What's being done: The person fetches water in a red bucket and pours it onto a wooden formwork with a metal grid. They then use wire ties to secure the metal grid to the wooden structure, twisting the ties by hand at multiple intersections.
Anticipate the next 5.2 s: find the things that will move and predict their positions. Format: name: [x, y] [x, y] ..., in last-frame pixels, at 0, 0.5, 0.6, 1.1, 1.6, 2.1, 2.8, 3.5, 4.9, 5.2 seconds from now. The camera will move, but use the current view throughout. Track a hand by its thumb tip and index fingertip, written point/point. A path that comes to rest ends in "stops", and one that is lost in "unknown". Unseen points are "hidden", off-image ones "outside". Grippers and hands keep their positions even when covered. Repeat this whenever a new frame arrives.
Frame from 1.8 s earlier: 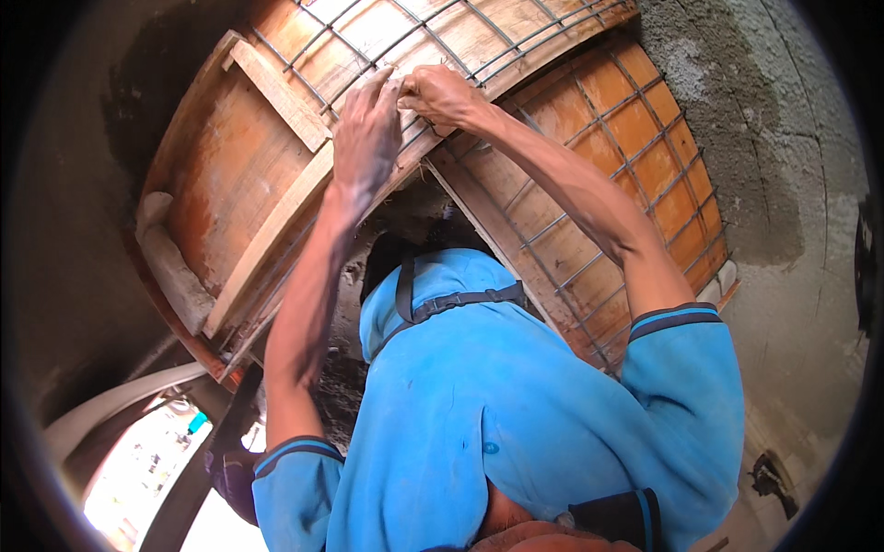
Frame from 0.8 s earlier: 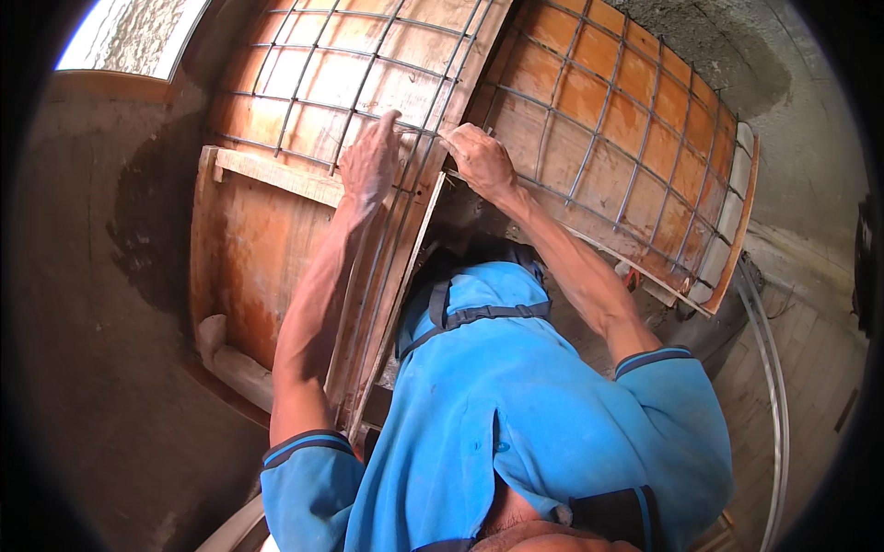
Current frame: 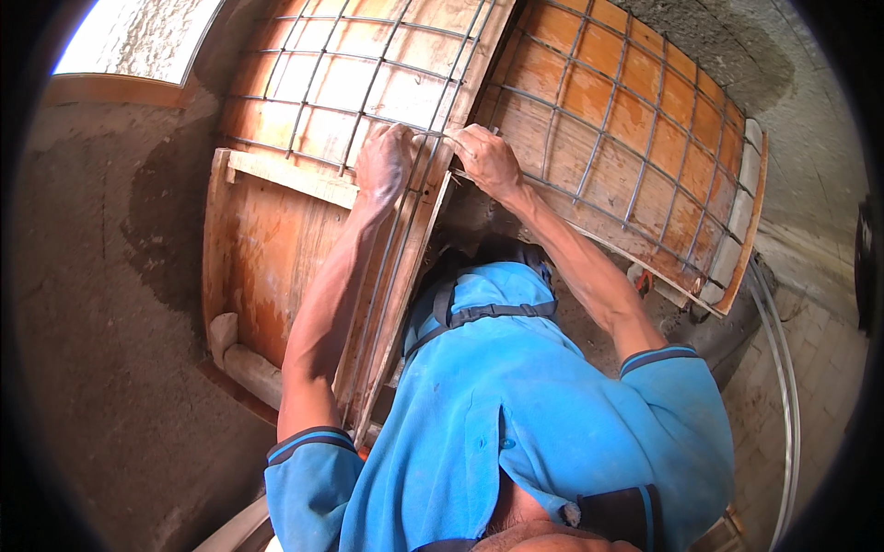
thin metal tie wire: [420, 139] [425, 140] [422, 142] [429, 140] [431, 141] [420, 160] [423, 149] [428, 139] [438, 145] [442, 152]
left hand: [409, 134]/[406, 131] [421, 147]/[409, 142] [419, 150]/[404, 150] [424, 145]/[414, 153] [424, 141]/[427, 146] [428, 168]/[409, 163] [422, 160]/[419, 154] [415, 139]/[419, 144] [440, 150]/[432, 158] [435, 147]/[435, 155]
right hand: [450, 144]/[451, 136] [450, 143]/[450, 136] [447, 146]/[446, 138] [451, 145]/[450, 136] [452, 145]/[451, 136] [448, 143]/[449, 134] [451, 143]/[451, 134] [450, 142]/[452, 134] [457, 140]/[460, 137] [447, 157]/[449, 169]

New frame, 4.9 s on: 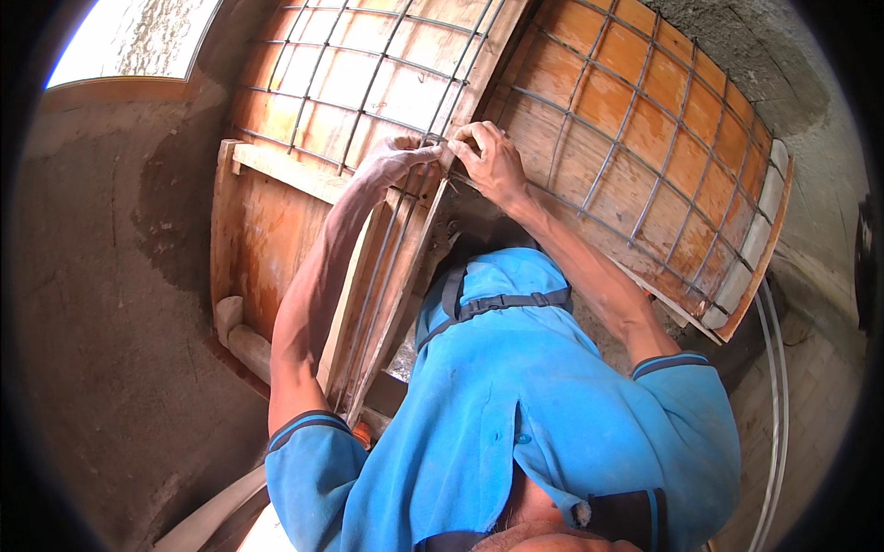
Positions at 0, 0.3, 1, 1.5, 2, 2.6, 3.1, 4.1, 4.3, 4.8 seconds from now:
thin metal tie wire: [441, 146] [443, 153] [444, 141] [444, 136] [437, 123] [430, 123] [437, 135] [433, 136] [430, 133] [417, 130]
left hand: [441, 153]/[434, 158] [437, 148]/[437, 156] [435, 126]/[440, 139] [439, 128]/[443, 140] [433, 127]/[444, 137] [425, 131]/[428, 150] [430, 125]/[436, 144] [425, 124]/[435, 137] [424, 124]/[437, 132] [416, 132]/[426, 132]
right hand: [458, 144]/[462, 140] [447, 161]/[451, 171] [453, 144]/[450, 157] [455, 137]/[466, 140] [430, 116]/[426, 111] [394, 116]/[396, 114] [481, 161]/[478, 148] [471, 157]/[475, 145] [444, 143]/[434, 121] [421, 125]/[426, 126]

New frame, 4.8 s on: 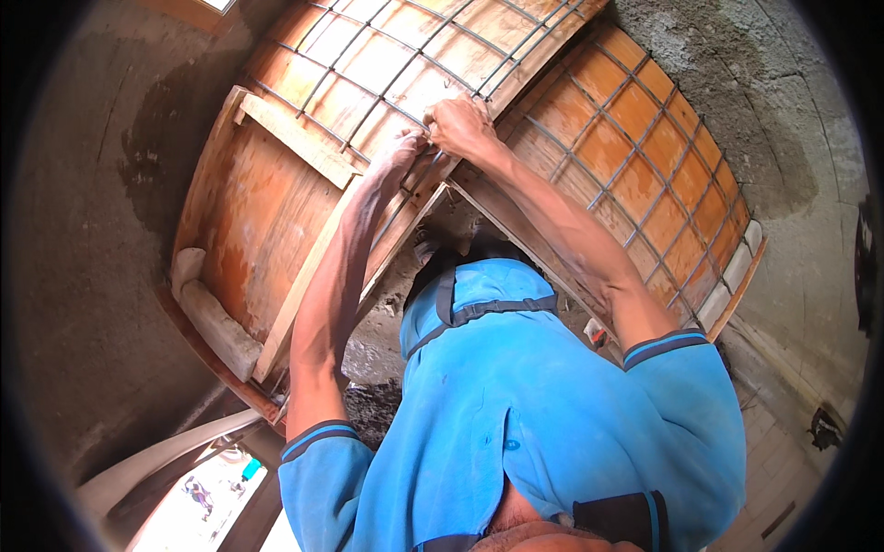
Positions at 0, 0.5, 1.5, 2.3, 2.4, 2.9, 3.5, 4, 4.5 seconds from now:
thin metal tie wire: [427, 131] [434, 133] [446, 116] [430, 138] [427, 140] [440, 145] hidden hidden [433, 140]
left hand: [425, 133]/[433, 136] [424, 128]/[423, 126] [446, 118]/[438, 111] [451, 148]/[427, 122] [447, 147]/[426, 124] [454, 158]/[444, 132] [451, 157]/[451, 153] [453, 156]/[453, 145] [450, 140]/[425, 132]
right hand: [432, 128]/[436, 129] [438, 126]/[439, 128] [470, 104]/[469, 102] [468, 180]/[470, 172] [467, 180]/[467, 172] [469, 173]/[470, 175] [458, 164]/[464, 154] [465, 168]/[466, 159] [477, 173]/[476, 160]

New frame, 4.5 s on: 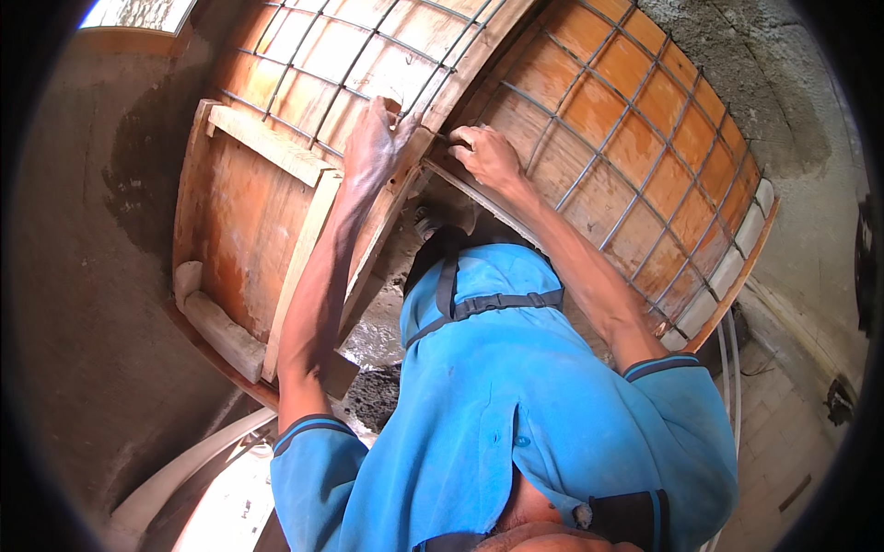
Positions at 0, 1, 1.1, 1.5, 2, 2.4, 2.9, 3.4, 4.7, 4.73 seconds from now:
left hand: [419, 119]/[394, 114] [429, 120]/[418, 125] [427, 120]/[416, 124] [416, 113]/[416, 122] [407, 105]/[415, 121] [424, 116]/[408, 137] [411, 119]/[403, 124] [408, 118]/[404, 121] [415, 109]/[406, 119] [417, 109]/[407, 120]
right hand: [457, 149]/[455, 135] [454, 146]/[457, 142] [453, 146]/[457, 143] [454, 149]/[458, 147] [452, 150]/[459, 148] [451, 150]/[457, 134] [461, 155]/[460, 146] [475, 143]/[473, 138] [453, 147]/[454, 134] [454, 147]/[455, 133]

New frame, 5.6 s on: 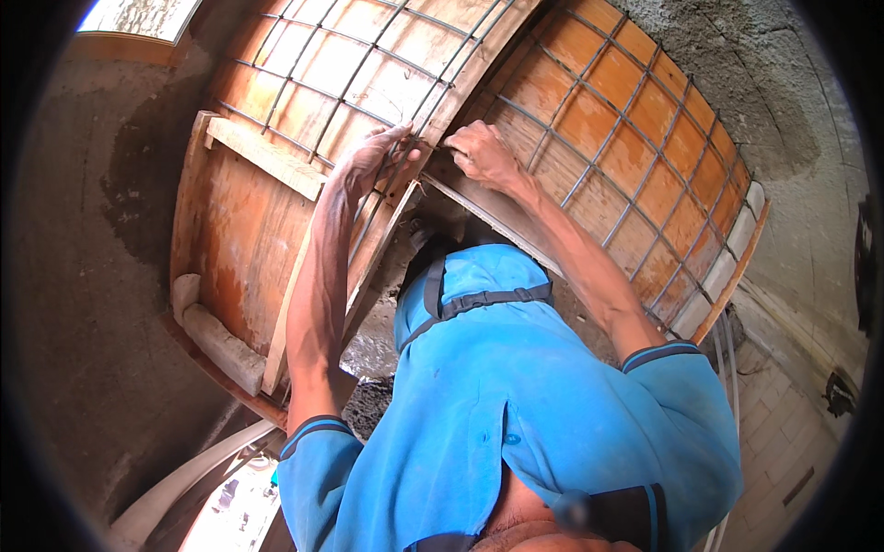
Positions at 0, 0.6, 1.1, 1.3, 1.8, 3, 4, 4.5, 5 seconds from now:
left hand: [407, 124]/[413, 133] [409, 123]/[414, 134] [413, 124]/[418, 137] [414, 124]/[415, 138] [457, 171]/[467, 163] [475, 171]/[451, 158] [468, 166]/[452, 156] [472, 162]/[451, 161] [479, 169]/[437, 160]
right hand: [454, 156]/[450, 145] [450, 159]/[448, 150] [456, 158]/[450, 149] [455, 156]/[447, 145] [451, 156]/[448, 147] [451, 161]/[447, 157] [456, 159]/[451, 150] [458, 158]/[452, 145] [472, 158]/[465, 150]

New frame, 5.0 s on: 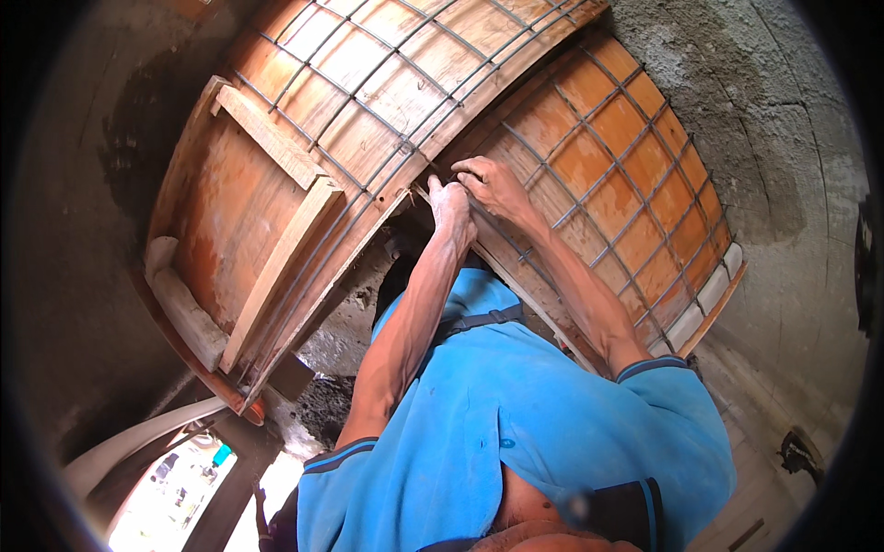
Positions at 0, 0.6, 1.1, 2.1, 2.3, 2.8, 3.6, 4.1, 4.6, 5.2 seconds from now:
left hand: [468, 190]/[429, 174] [411, 160]/[408, 145] [439, 156]/[413, 124] [432, 149]/[421, 142] [425, 155]/[417, 144] [436, 163]/[431, 150] [417, 162]/[412, 141] [430, 149]/[429, 151] [428, 153]/[428, 139] [425, 156]/[425, 137]
right hand: [463, 178]/[458, 169] [468, 187]/[466, 177] [449, 175]/[442, 169] [441, 168]/[439, 167] [436, 171]/[436, 168] [443, 170]/[441, 163] [433, 166]/[427, 162] [448, 172]/[446, 161] [446, 177]/[450, 158] [448, 179]/[444, 166]

